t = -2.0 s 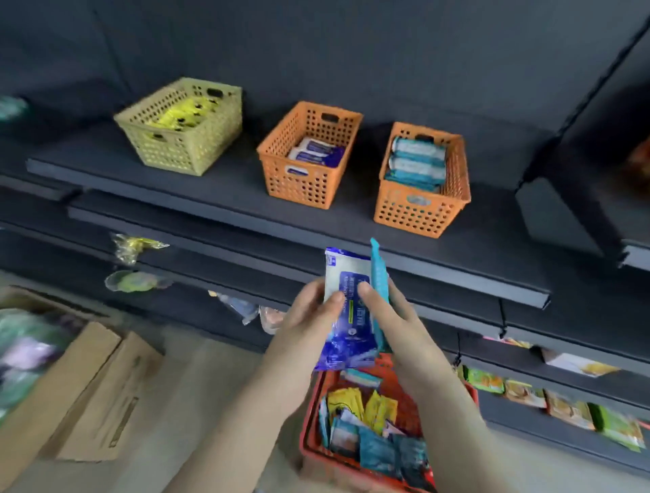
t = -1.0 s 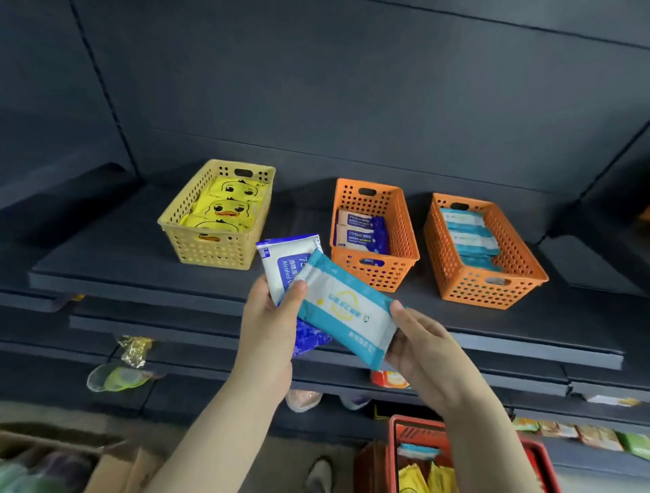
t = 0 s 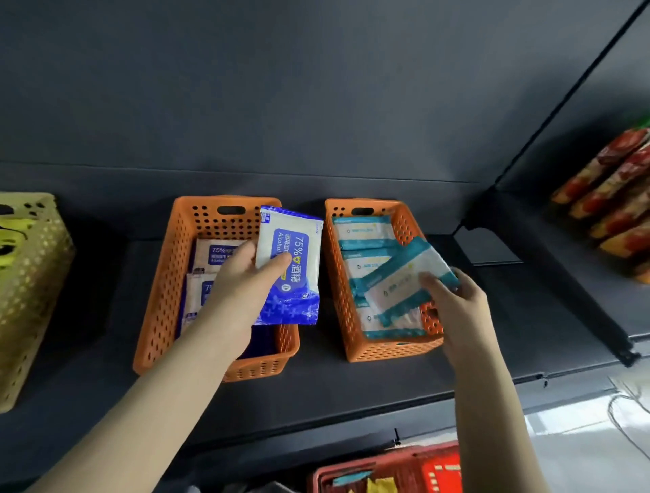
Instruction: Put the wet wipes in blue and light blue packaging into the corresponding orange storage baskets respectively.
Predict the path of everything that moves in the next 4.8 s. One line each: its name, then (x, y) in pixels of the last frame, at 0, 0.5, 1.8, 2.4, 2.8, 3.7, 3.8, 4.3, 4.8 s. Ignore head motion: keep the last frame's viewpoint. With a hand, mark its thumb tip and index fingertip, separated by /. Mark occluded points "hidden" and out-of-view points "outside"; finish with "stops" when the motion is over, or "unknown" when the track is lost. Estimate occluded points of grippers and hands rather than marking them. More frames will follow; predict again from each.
blue alcohol wipes pack: (289, 266) (294, 254) (219, 237) (222, 248) (219, 251) (229, 256) stops
light blue wipes pack: (404, 282) (388, 317) (392, 312) stops
left hand: (288, 247)/(281, 240) (295, 239)/(289, 233) (169, 220)/(186, 218) (172, 237)/(166, 208) (174, 235)/(167, 209) outside outside outside outside
right hand: (423, 276)/(423, 274) (400, 311)/(404, 285) (243, 227)/(254, 227) (231, 233)/(242, 216) (223, 252)/(229, 239) outside outside outside outside

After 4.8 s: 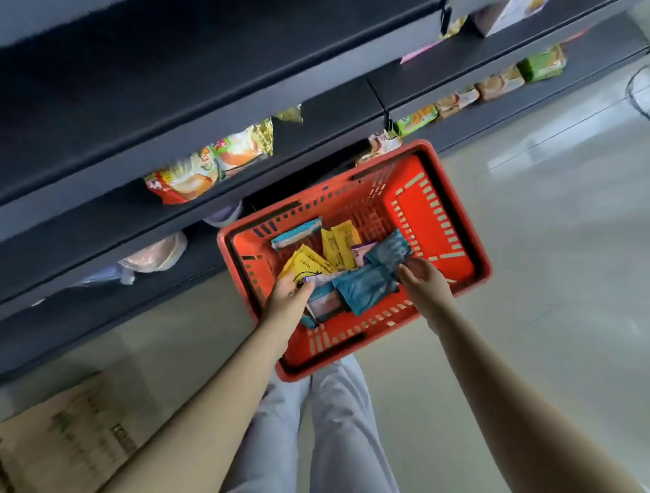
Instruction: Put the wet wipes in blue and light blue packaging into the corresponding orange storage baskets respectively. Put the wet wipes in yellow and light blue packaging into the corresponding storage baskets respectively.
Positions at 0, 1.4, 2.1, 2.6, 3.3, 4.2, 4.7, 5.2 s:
yellow duck wipes pack: (304, 267) (315, 251) hidden hidden hidden hidden hidden hidden
light blue wipes pack: (389, 251) (373, 226) hidden hidden hidden hidden hidden hidden
left hand: (314, 284)/(307, 273) (310, 244)/(307, 241) unknown
right hand: (397, 266)/(401, 263) (378, 224)/(378, 227) unknown

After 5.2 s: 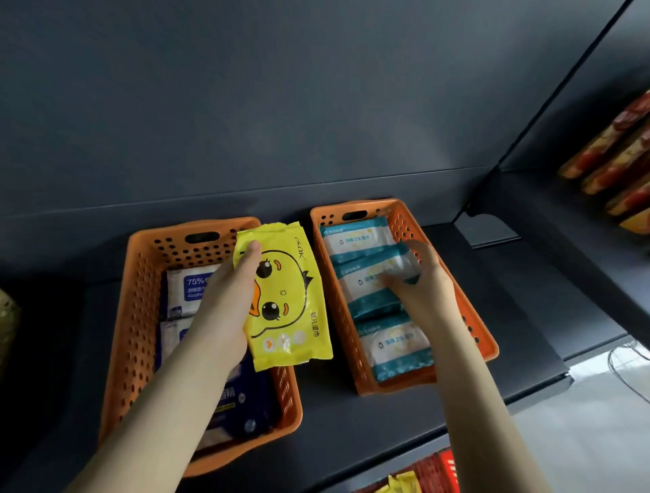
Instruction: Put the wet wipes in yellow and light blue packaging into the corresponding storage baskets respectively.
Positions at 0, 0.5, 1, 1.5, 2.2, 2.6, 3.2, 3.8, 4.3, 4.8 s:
yellow duck wipes pack: (284, 295) (286, 307) (289, 322) (208, 317) outside outside outside outside stops
light blue wipes pack: (377, 278) (398, 336) (395, 343) (407, 339) stops
left hand: (250, 234)/(255, 246) (253, 247)/(260, 253) (251, 256)/(259, 258) (119, 282)/(151, 272) outside outside outside outside outside outside
right hand: (384, 273)/(403, 240) (405, 333)/(414, 280) (392, 337)/(403, 301) (253, 320)/(252, 305) outside outside outside outside outside outside

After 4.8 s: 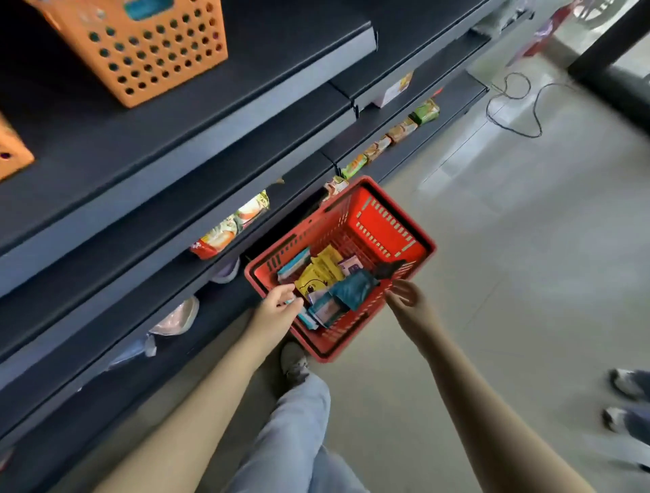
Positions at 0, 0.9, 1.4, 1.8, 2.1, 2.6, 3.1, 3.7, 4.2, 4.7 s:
yellow duck wipes pack: (312, 281) (313, 280) (328, 246) (387, 199) (377, 176) outside outside outside outside outside
light blue wipes pack: (353, 289) (352, 288) (372, 228) (399, 126) (427, 63) outside outside outside outside outside
left hand: (299, 300)/(297, 286) (313, 276)/(299, 288) (315, 228)/(315, 231) (340, 128)/(345, 127) (302, 56)/(330, 45) unknown
right hand: (381, 294)/(385, 287) (356, 280)/(362, 264) (381, 221)/(388, 208) (392, 118)/(384, 117) outside/(297, 81) outside outside outside outside outside

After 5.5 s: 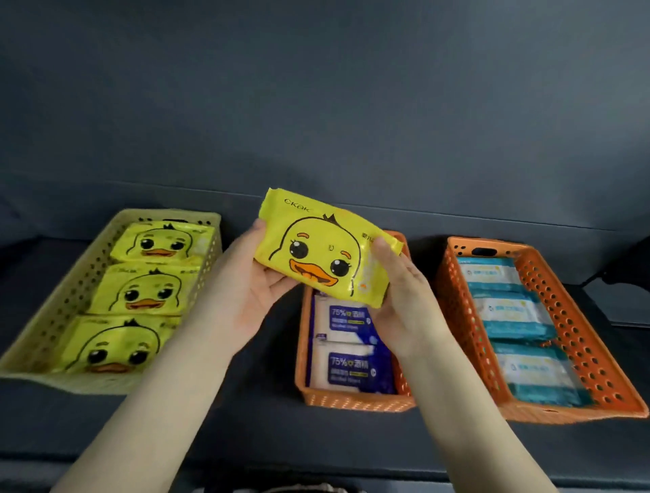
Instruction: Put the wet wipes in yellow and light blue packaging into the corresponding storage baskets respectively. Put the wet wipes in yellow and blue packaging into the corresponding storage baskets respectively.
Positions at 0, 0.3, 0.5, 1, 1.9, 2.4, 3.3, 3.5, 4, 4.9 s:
yellow duck wipes pack: (325, 247) (181, 249) (126, 254) (136, 283) (129, 293) stops
left hand: (264, 221)/(286, 219) (111, 232)/(133, 226) (52, 243)/(76, 236) (81, 247)/(85, 227) (91, 284)/(103, 241) outside outside outside outside outside
right hand: (371, 242)/(357, 237) (225, 237)/(214, 237) (170, 237)/(159, 243) (160, 252)/(180, 255) (152, 319)/(179, 283) outside outside outside outside outside

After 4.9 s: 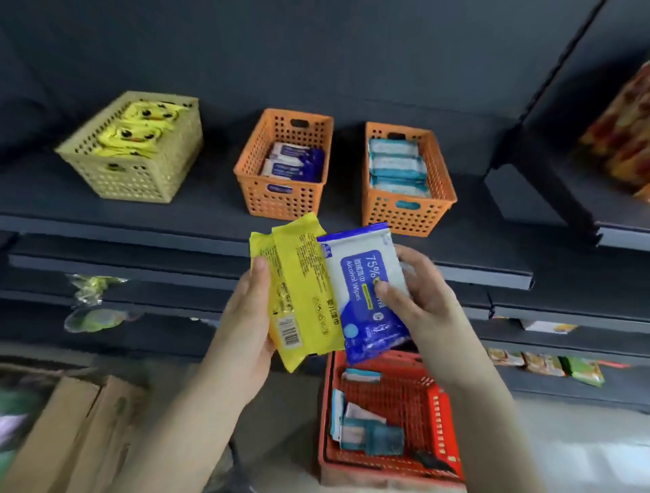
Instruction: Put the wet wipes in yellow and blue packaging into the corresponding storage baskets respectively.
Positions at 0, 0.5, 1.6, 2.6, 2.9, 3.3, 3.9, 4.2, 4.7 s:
yellow duck wipes pack: (298, 292) (146, 193) (214, 124) (203, 98) (185, 99) (121, 108) (115, 84) (132, 88) (123, 154)
blue alcohol wipes pack: (366, 292) (198, 204) (289, 139) (294, 146) stops
left hand: (264, 256)/(292, 252) (158, 182)/(158, 180) (212, 109)/(208, 103) (183, 80)/(203, 90) (151, 73)/(157, 70) (83, 72)/(96, 87) (68, 54)/(86, 84) (75, 63)/(95, 77) (94, 101)/(108, 97)
right hand: (383, 283)/(381, 254) (218, 196)/(241, 187) (297, 126)/(300, 124) (203, 98)/(199, 93) (203, 97)/(196, 97) (155, 85)/(142, 98) (150, 57)/(138, 70) (157, 60)/(153, 77) (130, 134)/(145, 131)

